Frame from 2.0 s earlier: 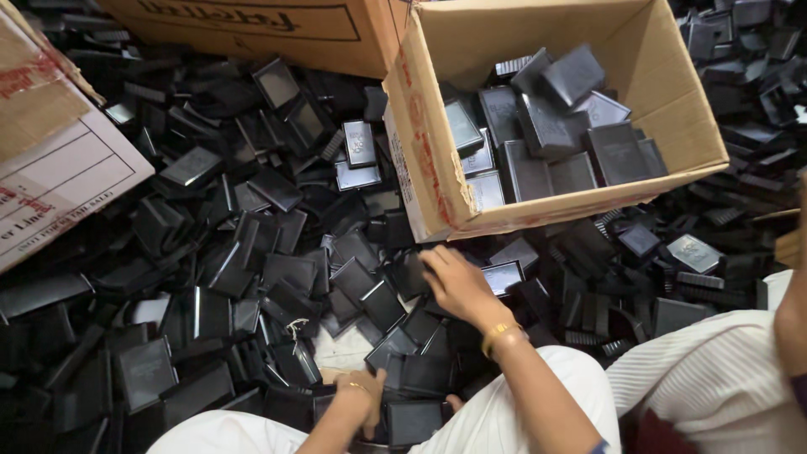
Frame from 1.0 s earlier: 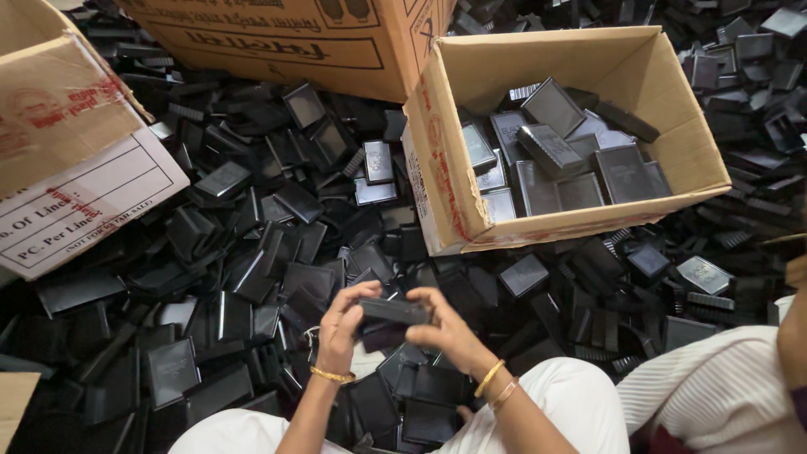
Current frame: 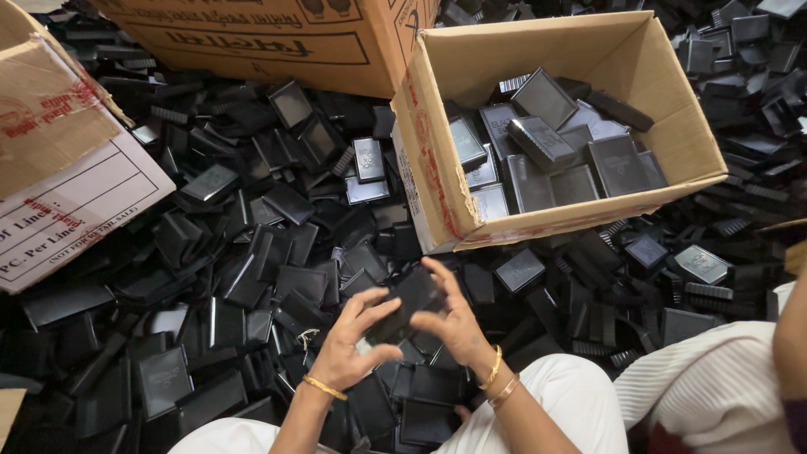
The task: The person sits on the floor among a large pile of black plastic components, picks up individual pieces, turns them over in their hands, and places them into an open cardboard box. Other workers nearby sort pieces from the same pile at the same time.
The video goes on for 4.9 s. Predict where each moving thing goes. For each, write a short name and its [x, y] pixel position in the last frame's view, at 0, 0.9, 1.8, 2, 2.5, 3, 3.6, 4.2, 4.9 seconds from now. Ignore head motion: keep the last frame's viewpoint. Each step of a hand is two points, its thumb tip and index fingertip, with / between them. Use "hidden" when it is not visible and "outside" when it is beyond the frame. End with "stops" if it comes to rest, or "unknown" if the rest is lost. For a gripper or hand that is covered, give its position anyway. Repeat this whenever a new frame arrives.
black plastic case: [406, 304] [565, 106] stops
black plastic case with ribbed edge: hidden [405, 354] [404, 316] [406, 311] [415, 307] [419, 312] [387, 301] [591, 169] [591, 169]
black plastic case with ribbed edge: hidden hidden hidden hidden hidden hidden hidden [394, 369] [401, 318]
left hand: [400, 357]/[395, 307] [380, 412]/[387, 383] [405, 340]/[396, 312] [402, 335]/[395, 311] [414, 350]/[418, 317] [420, 350]/[418, 311] [367, 315]/[355, 297] [378, 421]/[382, 393] [384, 325]/[386, 299]
right hand: [409, 323]/[426, 260] [411, 367]/[402, 312] [429, 281]/[396, 277] [443, 281]/[425, 261] [460, 276]/[430, 257] [458, 280]/[429, 277] [399, 296]/[397, 278] [391, 381]/[393, 341] [410, 293]/[415, 267]

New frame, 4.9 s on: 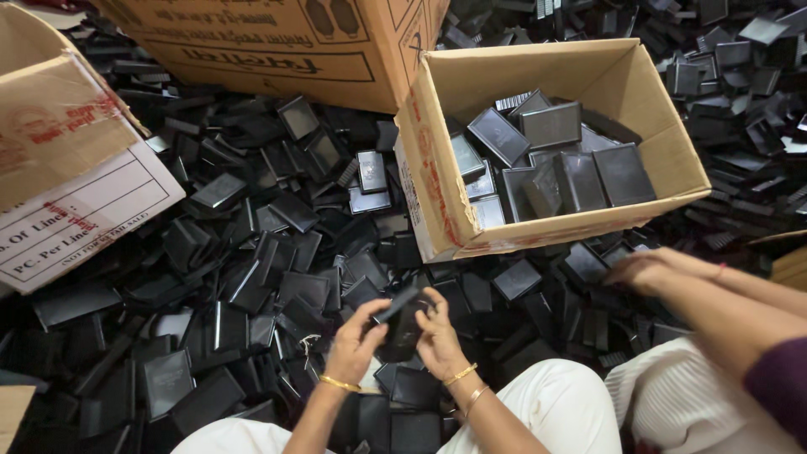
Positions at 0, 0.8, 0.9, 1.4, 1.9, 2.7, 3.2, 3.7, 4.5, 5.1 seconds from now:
black plastic case with ribbed edge: [401, 323] [404, 321] [404, 319] [421, 328] [391, 308] hidden hidden hidden hidden hidden
left hand: [384, 331]/[386, 305] [398, 340]/[398, 308] [403, 343]/[401, 312] [427, 359]/[417, 319] [382, 326]/[373, 302] [383, 366]/[382, 348] [384, 398]/[383, 373] [416, 419]/[423, 380] [376, 410]/[378, 391] [417, 409]/[416, 385]
right hand: [410, 297]/[415, 273] [423, 308]/[408, 283] [427, 310]/[411, 284] [441, 317]/[418, 295] [413, 306]/[416, 290] [452, 202]/[489, 169] [524, 254]/[558, 188] outside outside outside

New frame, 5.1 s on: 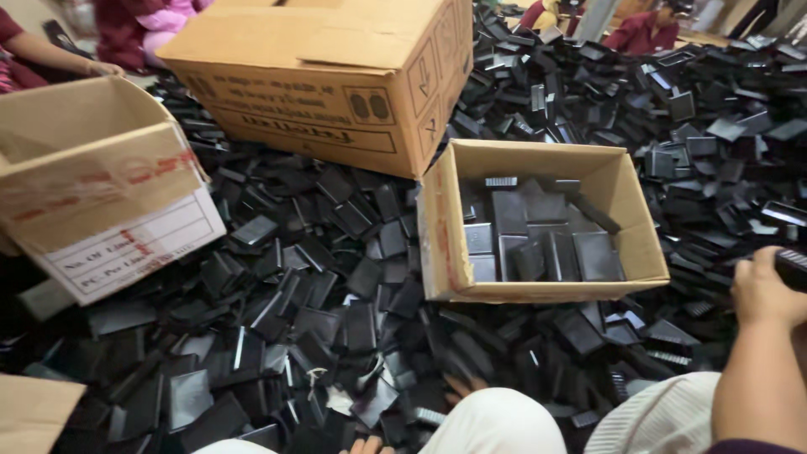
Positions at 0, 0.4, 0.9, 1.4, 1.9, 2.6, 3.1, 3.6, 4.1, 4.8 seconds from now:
left hand: [410, 449]/[411, 425] [458, 440]/[468, 409] [436, 442]/[455, 428] [307, 311]/[298, 274] [245, 362]/[237, 371] [337, 299]/[322, 275] [467, 423]/[474, 419] [360, 288]/[365, 250] [222, 365]/[203, 391] [299, 311]/[306, 338]
right hand: [799, 286]/[778, 264] outside/[780, 249] [690, 268]/[648, 256] [587, 319]/[559, 307] [610, 319]/[625, 291] [507, 318]/[513, 300] [521, 316]/[575, 329] [442, 301]/[438, 272] [476, 345]/[495, 337] [413, 263]/[406, 271]

